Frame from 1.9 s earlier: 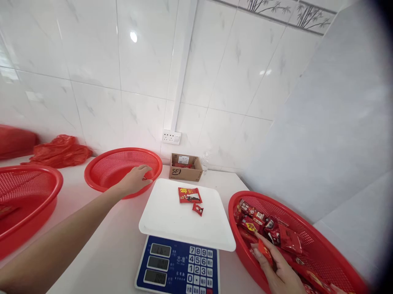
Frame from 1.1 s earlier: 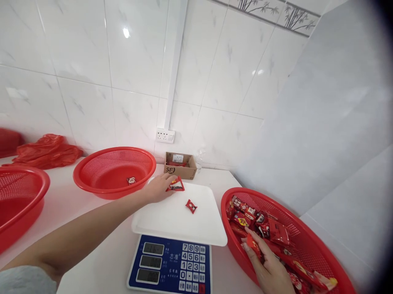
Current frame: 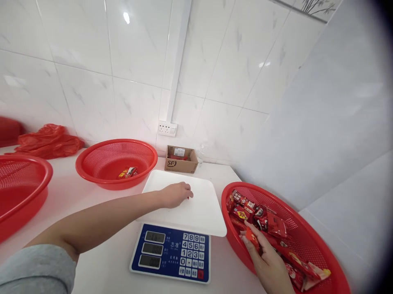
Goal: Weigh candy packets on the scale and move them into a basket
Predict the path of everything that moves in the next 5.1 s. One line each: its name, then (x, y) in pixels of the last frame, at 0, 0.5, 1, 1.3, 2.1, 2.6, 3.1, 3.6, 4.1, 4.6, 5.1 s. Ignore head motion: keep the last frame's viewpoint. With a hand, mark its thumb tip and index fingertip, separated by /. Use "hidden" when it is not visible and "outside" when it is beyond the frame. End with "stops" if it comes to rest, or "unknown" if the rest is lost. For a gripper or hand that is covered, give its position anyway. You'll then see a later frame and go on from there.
small orange-red candy packet: (251, 238) (251, 237) (211, 209) (187, 197) (189, 192) stops
left hand: (190, 201)/(192, 197) (135, 172)/(136, 169) (133, 199)/(138, 193) (129, 204)/(135, 196) (132, 200)/(137, 194) stops
right hand: (245, 236)/(244, 222) (245, 235)/(244, 222) (206, 209)/(206, 198) (189, 199)/(183, 198) (250, 242)/(242, 237) unknown

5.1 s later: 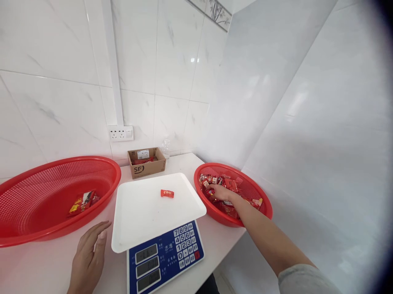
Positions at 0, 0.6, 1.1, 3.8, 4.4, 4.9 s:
dark red candy packet with white print: hidden (205, 181) (156, 210) (155, 204) stops

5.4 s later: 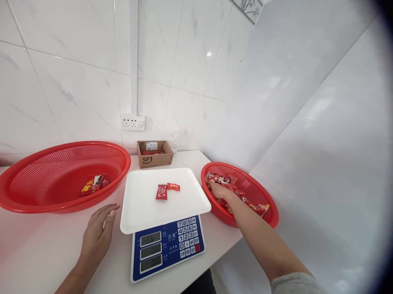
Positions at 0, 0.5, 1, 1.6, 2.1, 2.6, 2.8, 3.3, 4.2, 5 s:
red candy packet with gold lettering: hidden (213, 169) (167, 174) (164, 177) (166, 180) stops
large square red packet: hidden hidden hidden hidden hidden hidden hidden hidden (224, 180) (169, 207)
right hand: (205, 190)/(204, 187) (209, 169)/(209, 165) (169, 171)/(164, 167) (157, 190)/(154, 182) (206, 178)/(204, 170) (214, 198)/(214, 193) (217, 207)/(213, 192) (227, 194)/(219, 179) (228, 181)/(226, 177) (168, 216)/(162, 203)

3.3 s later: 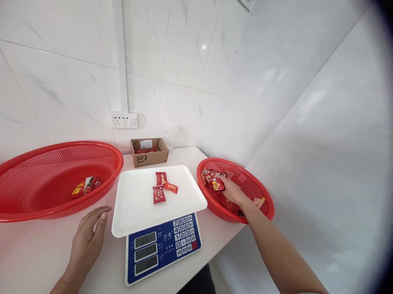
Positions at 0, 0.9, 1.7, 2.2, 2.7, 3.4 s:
large square red packet: hidden (221, 177) (165, 207) (174, 192) (176, 191) (173, 197)
left hand: (106, 215)/(109, 209) (106, 215)/(109, 209) (105, 216)/(109, 209) (104, 216)/(109, 209) (104, 216)/(110, 209) (92, 225)/(96, 217)
right hand: (223, 191)/(215, 176) (225, 178)/(222, 173) (163, 217)/(157, 204) (173, 197)/(172, 188) (145, 201)/(148, 185) (220, 209)/(216, 203)

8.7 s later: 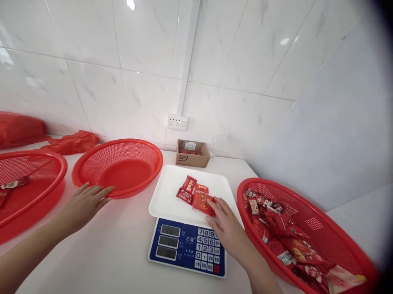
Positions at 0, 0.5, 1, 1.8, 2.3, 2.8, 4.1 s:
dark red candy packet with white print: (185, 196) (185, 196) (181, 192) (139, 177) stops
red candy packet with gold lettering: (189, 185) (189, 185) (189, 185) (189, 185) hidden hidden (192, 213)
large square red packet: (203, 203) (202, 199) (199, 199) (199, 198) (196, 199) (199, 199) (201, 192)
left hand: (110, 199)/(113, 190) (169, 212)/(179, 199) (183, 198)/(178, 195) (185, 184)/(187, 175) (203, 188)/(204, 187) (203, 194)/(204, 195) (204, 185)/(209, 194)
right hand: (208, 215)/(207, 201) (203, 207)/(202, 193) (203, 209)/(202, 193) (203, 208)/(203, 194) (203, 208)/(203, 193) (203, 208)/(203, 193) (214, 193)/(204, 189)

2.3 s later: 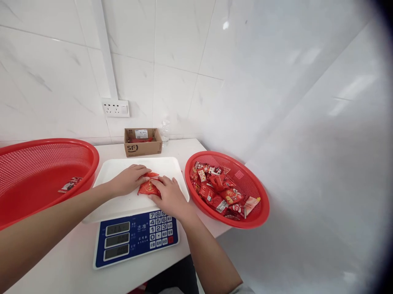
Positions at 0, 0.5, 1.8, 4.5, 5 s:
red candy packet with gold lettering: hidden hidden (138, 205) (14, 211) (14, 211)
large square red packet: (149, 188) (153, 187) (150, 180) (63, 188) (63, 188)
left hand: (149, 176)/(153, 174) (149, 181)/(151, 182) (137, 174)/(148, 180) unknown
right hand: (149, 196)/(149, 181) (149, 195)/(150, 180) (151, 178)/(144, 177) (211, 174)/(205, 169) (210, 172)/(208, 168)

